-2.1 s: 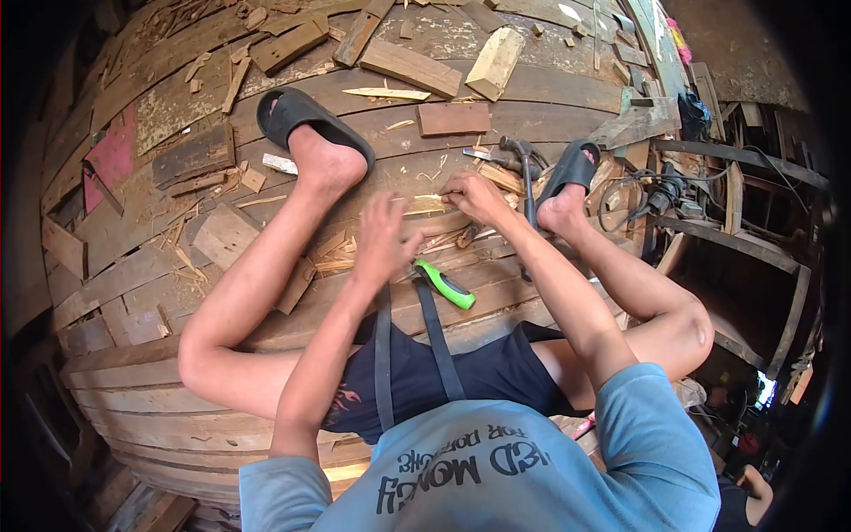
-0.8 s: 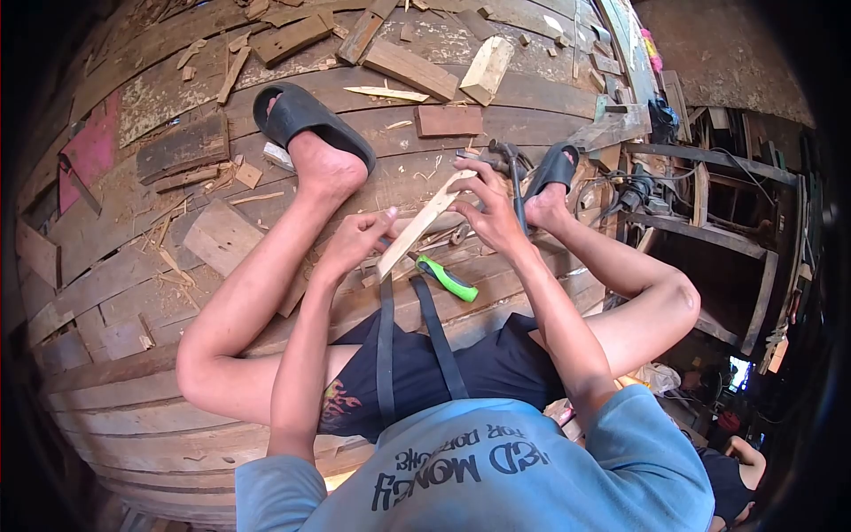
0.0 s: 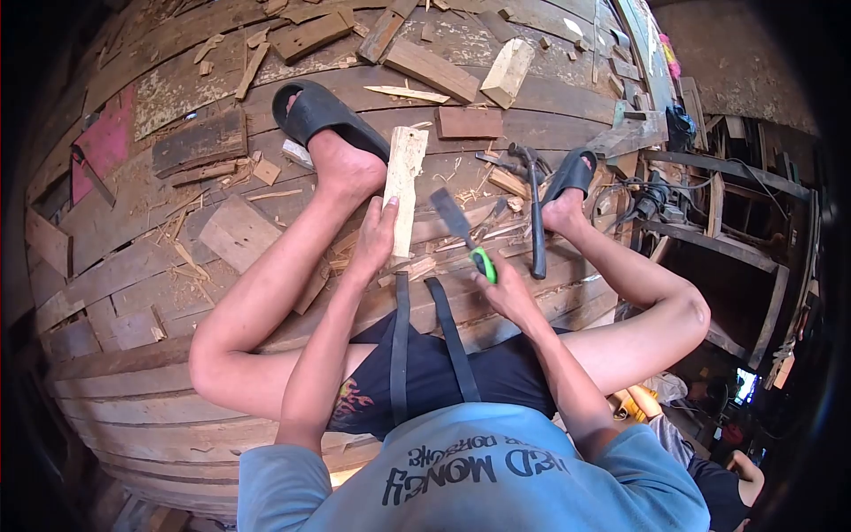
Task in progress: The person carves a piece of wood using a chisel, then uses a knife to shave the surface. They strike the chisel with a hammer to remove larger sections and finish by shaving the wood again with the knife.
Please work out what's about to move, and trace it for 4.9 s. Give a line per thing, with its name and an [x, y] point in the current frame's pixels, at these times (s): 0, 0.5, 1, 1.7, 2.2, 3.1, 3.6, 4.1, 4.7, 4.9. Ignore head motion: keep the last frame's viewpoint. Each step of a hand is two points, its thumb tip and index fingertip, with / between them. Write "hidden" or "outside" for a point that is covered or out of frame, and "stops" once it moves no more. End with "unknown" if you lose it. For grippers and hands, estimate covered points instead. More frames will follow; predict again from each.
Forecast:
pale wood piece: [403, 190] [418, 201] [416, 208] [416, 198] [421, 195] [422, 196] [422, 199] stops
green-handled chisel: [473, 247] [453, 236] [447, 247] [442, 250] [447, 248] [452, 239] [451, 233] [450, 246] stops
left hand: [393, 198]/[394, 207] [408, 205]/[411, 216] [403, 205]/[404, 226] [403, 205]/[407, 235] [411, 207]/[416, 233] [415, 206]/[421, 232] [413, 210]/[419, 234] [410, 207]/[416, 234] [410, 206]/[428, 226] [410, 204]/[422, 226]
right hand: [475, 274]/[482, 259] [460, 270]/[467, 234] [448, 279]/[458, 243] [438, 286]/[452, 252] [441, 283]/[449, 251] [449, 276]/[457, 248] [447, 266]/[452, 237] [444, 280]/[454, 250] [455, 276]/[459, 256] [458, 273]/[461, 253]

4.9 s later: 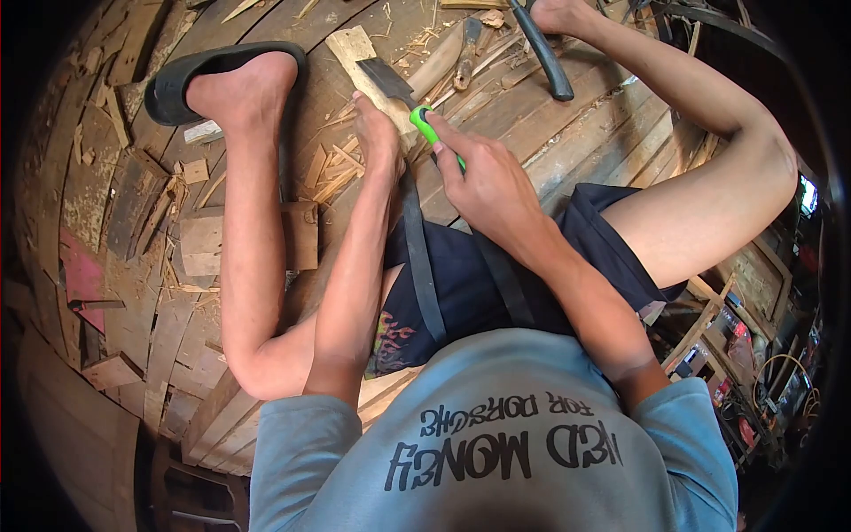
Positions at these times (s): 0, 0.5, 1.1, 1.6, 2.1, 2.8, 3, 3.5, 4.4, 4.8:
green-handled chisel: [419, 116] [418, 124] [427, 129] [436, 109] [405, 99] [396, 82] [405, 96] [414, 112] [405, 101] [414, 106]
right hand: [441, 150]/[433, 119] [443, 165]/[432, 128] [453, 172]/[442, 134] [464, 155]/[455, 119] [429, 138]/[416, 103] [421, 121]/[410, 93] [429, 135]/[419, 105] [432, 156]/[421, 117] [426, 130]/[413, 100] [435, 141]/[422, 112]

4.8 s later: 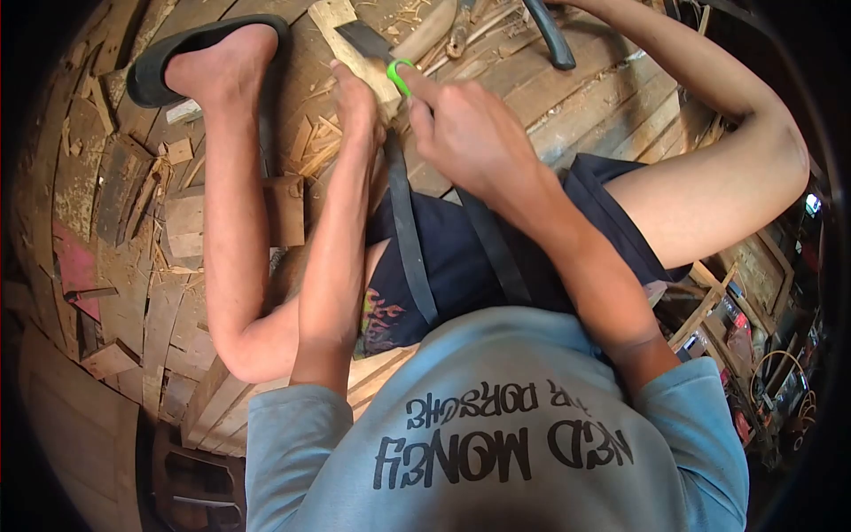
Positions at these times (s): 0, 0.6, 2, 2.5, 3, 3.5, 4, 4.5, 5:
green-handled chisel: [398, 69] [427, 81] [390, 67] [419, 95] [445, 97] [427, 89] [441, 44] outside outside
left hand: [331, 62]/[376, 69] [329, 60]/[372, 59] [340, 70]/[375, 80] [335, 63]/[381, 67] [339, 63]/[377, 57] [342, 66]/[383, 68] [336, 57]/[372, 76] [343, 84]/[328, 80] [338, 82]/[330, 68]
right hand: [421, 106]/[407, 76] [460, 123]/[446, 83] [417, 105]/[403, 76] [455, 141]/[443, 95] [473, 137]/[466, 93] [452, 130]/[445, 101] [511, 89]/[492, 52] outside unknown

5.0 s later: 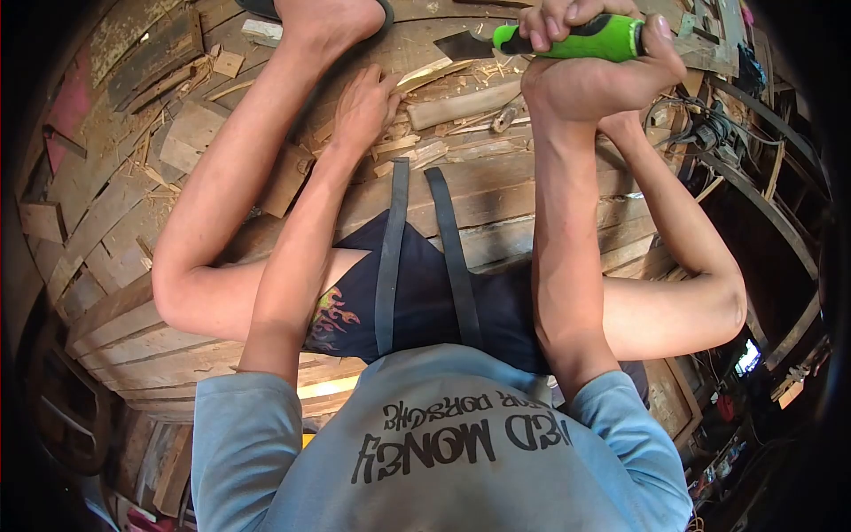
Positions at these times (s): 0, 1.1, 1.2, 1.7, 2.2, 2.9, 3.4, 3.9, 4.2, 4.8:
green-handled chisel: [512, 40] [504, 47] [529, 40] [520, 40] [504, 45] [487, 52] [504, 46] [475, 59] [485, 52] [485, 55]
right hand: [658, 35]/[583, 21] [625, 21]/[566, 23] [679, 39]/[616, 23] [673, 33]/[603, 22] unknown

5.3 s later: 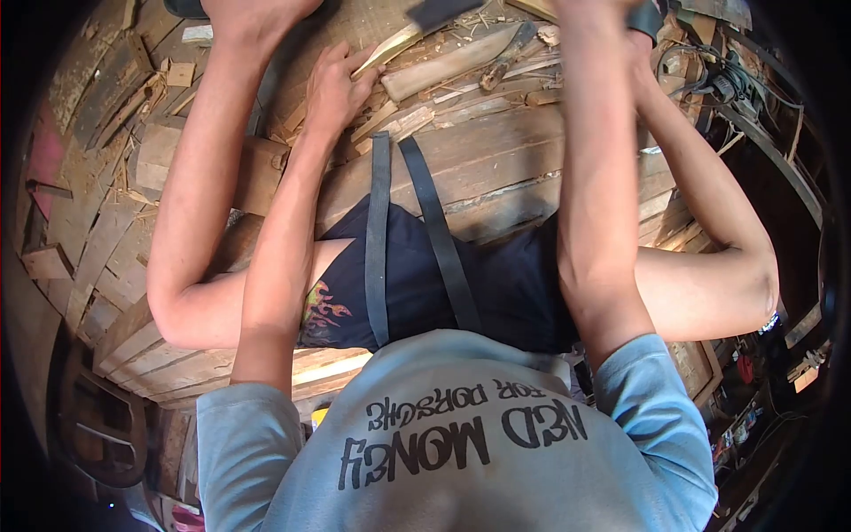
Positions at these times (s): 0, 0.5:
green-handled chisel: [449, 8] outside

